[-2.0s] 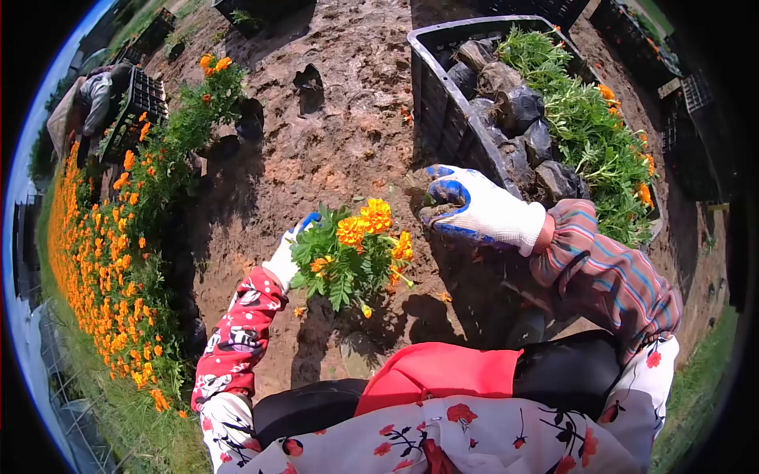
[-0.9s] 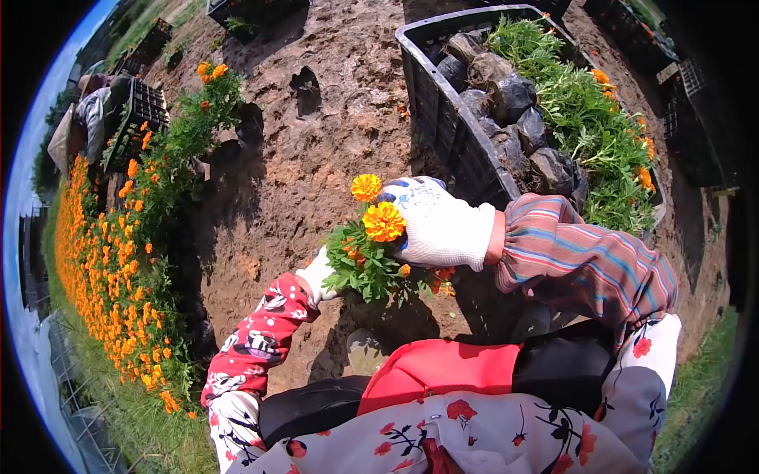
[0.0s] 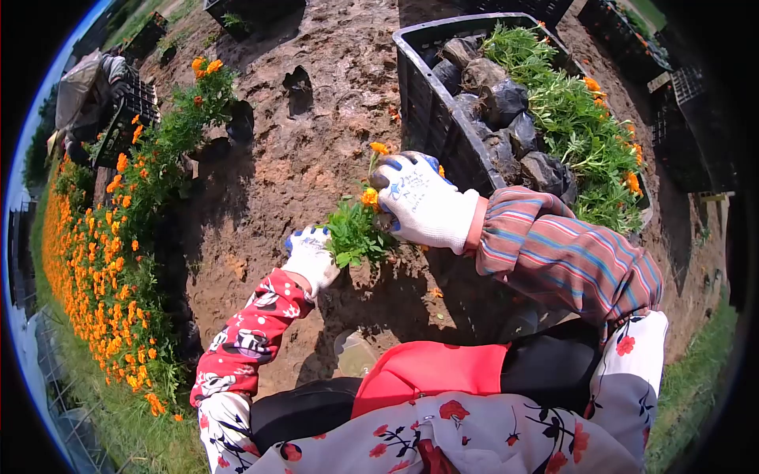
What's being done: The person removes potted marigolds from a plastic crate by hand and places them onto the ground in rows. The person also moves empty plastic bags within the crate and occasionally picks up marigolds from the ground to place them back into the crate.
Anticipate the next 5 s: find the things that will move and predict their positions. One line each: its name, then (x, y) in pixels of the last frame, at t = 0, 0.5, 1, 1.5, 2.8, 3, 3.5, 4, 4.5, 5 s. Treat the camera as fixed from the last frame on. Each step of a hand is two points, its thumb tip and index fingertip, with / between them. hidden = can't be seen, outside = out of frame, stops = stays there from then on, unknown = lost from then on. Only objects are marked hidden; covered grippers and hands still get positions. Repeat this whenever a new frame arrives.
orange marigolds in black bag pots: (359, 228) (278, 187) (648, 173) (636, 174) (635, 181) (635, 181) hidden hidden hidden hidden
yellow-orange marigolds in black bag pots: (213, 100) (213, 100) (213, 100) (213, 100) (213, 100) (213, 100) (213, 100) (211, 92) (244, 92) (310, 183)
left hand: (337, 257)/(334, 244) (276, 246)/(279, 237) (606, 201)/(603, 180) (597, 245)/(606, 206) (608, 247)/(631, 216) (587, 239)/(607, 204) (412, 150)/(415, 115) (246, 109)/(228, 111) (252, 111)/(241, 106) (297, 182)/(302, 166)
right hand: (389, 226)/(390, 203) (455, 319)/(425, 287) (651, 271)/(653, 257) (621, 242)/(621, 212) (614, 167)/(619, 125) (595, 176)/(597, 134) (597, 172)/(596, 130) (606, 202)/(607, 151) (599, 193)/(608, 152) (449, 98)/(428, 63)

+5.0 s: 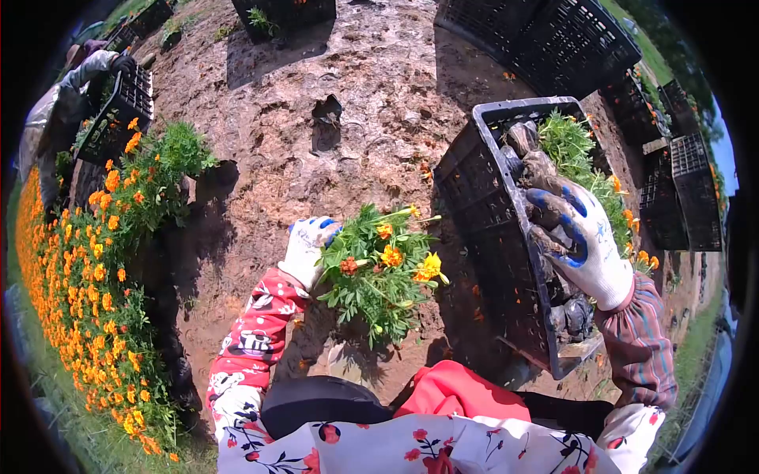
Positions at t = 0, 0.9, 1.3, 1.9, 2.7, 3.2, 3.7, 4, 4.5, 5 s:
yellow-orange marigolds in black bag pots: (370, 267) (382, 294) (381, 306) (388, 292) (374, 296) (363, 255) (311, 217) (313, 221) (331, 239) (327, 233)
left hand: (332, 243)/(339, 226) (357, 274)/(359, 256) (349, 272)/(361, 260) (347, 273)/(355, 251) (354, 268)/(353, 251) (334, 249)/(336, 238) (317, 229)/(321, 219) (321, 232)/(326, 223) (330, 241)/(336, 232) (325, 238)/(331, 229)
right hand: (545, 237)/(541, 200) (432, 255)/(439, 227) (404, 286)/(411, 268) (428, 242)/(425, 217) (392, 289)/(390, 275) (414, 275)/(414, 253) (378, 267)/(379, 251) (327, 239)/(342, 217) (346, 287)/(348, 258) (349, 278)/(347, 256)

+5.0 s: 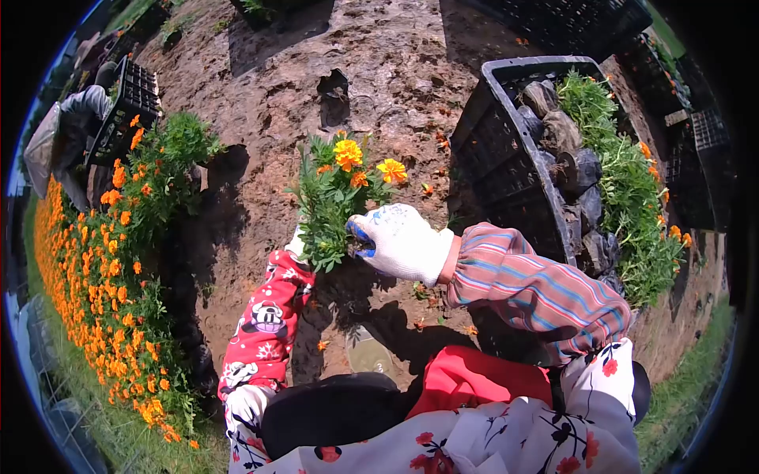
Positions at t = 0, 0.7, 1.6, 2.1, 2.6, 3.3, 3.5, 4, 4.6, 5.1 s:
yellow-orange marigolds in black bag pots: (334, 207) (323, 219) (264, 166) (242, 173) (213, 186) (203, 195) (257, 185) (397, 131) (554, 135) (540, 106)
left hand: (338, 214)/(344, 205) (334, 214)/(339, 204) (293, 188)/(304, 173) (296, 212)/(311, 192) (279, 201)/(279, 176) (253, 205)/(257, 185) (287, 213)/(279, 193) (359, 223)/(318, 164) (377, 229)/(372, 206) (364, 248)/(364, 237)
right hand: (357, 253)/(354, 229) (382, 212)/(380, 179) (414, 240)/(403, 190) (359, 230)/(358, 211) (338, 255)/(343, 228) (396, 294)/(399, 280) (367, 256)/(366, 230) (369, 200)/(353, 190) (570, 96)/(568, 82) (543, 140)/(540, 94)

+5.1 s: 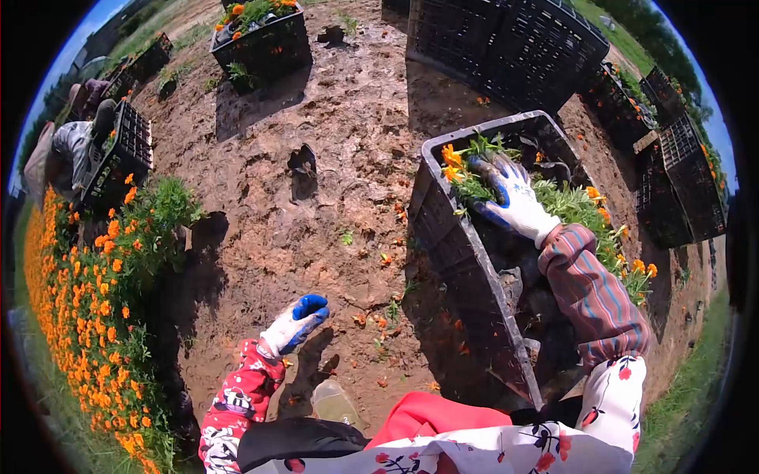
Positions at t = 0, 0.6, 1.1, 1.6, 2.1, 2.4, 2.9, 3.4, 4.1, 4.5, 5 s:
yellow-orange marigolds in black bag pots: (480, 175) (496, 167) stops
tall orange marigold in black bag pot: hidden (148, 225) (152, 227) (179, 269) (247, 252) (203, 251) (224, 259) (204, 266) (200, 206) (275, 209) (335, 235)
leafy budding marigold in black bag pot: (173, 207) (173, 207) (173, 207) (173, 207) (173, 207) (173, 207) (173, 207) (173, 207) (215, 224) (306, 241) (349, 264)
left hand: (323, 315)/(325, 305) (204, 278)/(193, 284) (183, 247)/(166, 253) (204, 273)/(200, 266) (271, 283)/(261, 269) (242, 277)/(250, 266) (268, 293)/(276, 276) (256, 285)/(267, 270) (225, 221)/(222, 218) (289, 260)/(286, 246) (303, 303)/(302, 287)
right hand: (483, 208)/(480, 164) (488, 213)/(465, 190) (485, 212)/(473, 185) (283, 290)/(286, 271) (264, 289)/(275, 284) (299, 301)/(295, 253) (303, 314)/(296, 282) (296, 322)/(299, 307) (325, 311)/(330, 281) (276, 294)/(297, 263) (318, 292)/(312, 274)

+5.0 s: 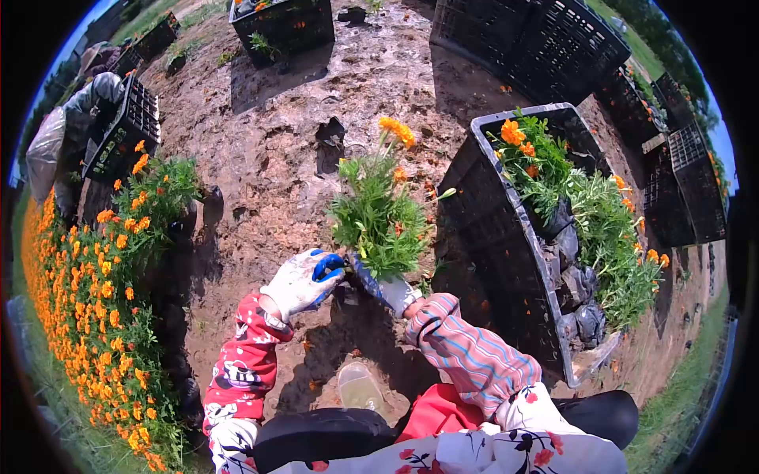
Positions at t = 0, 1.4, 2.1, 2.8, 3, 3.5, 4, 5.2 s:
tall orange marigold in black bag pot: (374, 207) (444, 98) (562, 215) (559, 204) stops
leafy budding marigold in black bag pot: (391, 237) (562, 140) (582, 230) hidden hidden hidden hidden hidden
orange marigolds in black bag pots: (170, 186) (170, 186) (170, 186) (166, 179) (159, 185) (208, 187) (232, 212) (596, 161)
left hand: (342, 277)/(338, 261) (289, 244)/(287, 234) (305, 279)/(302, 270) (209, 188)/(184, 202) (198, 185)/(186, 197) (218, 201)/(211, 203) (273, 252)/(281, 244) (373, 293)/(386, 275)
right hand: (352, 267)/(345, 249) (498, 212)/(477, 187) (593, 238)/(597, 196) unknown

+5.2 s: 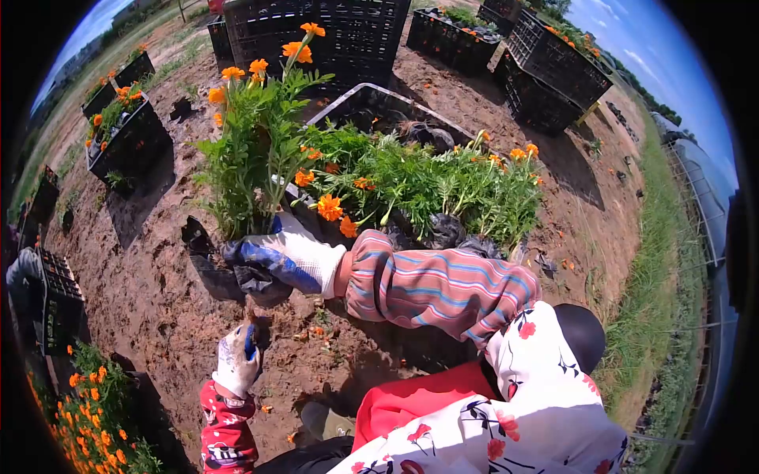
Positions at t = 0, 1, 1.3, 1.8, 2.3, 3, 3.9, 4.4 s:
orange marigolds in black bag pots: (251, 166) (415, 224) (410, 199) stops
bushy orange marigolds in black bag pots: (101, 385) (101, 385) (101, 385) (101, 385) (101, 385) (109, 384) (119, 393) (152, 308)
left hand: (259, 343)/(260, 324) (295, 362)/(286, 339) (288, 359)/(276, 333) (339, 232)/(360, 208) (294, 246)/(291, 217) (134, 379)/(126, 390) (143, 390)/(134, 385) (215, 351)/(220, 330)
right hand: (233, 254)/(242, 274) (388, 218)/(362, 188) (447, 256)/(409, 218) (387, 218)/(358, 193) (368, 213)/(333, 193) (373, 202)/(346, 191) (353, 209)/(330, 198) (281, 355)/(248, 289)

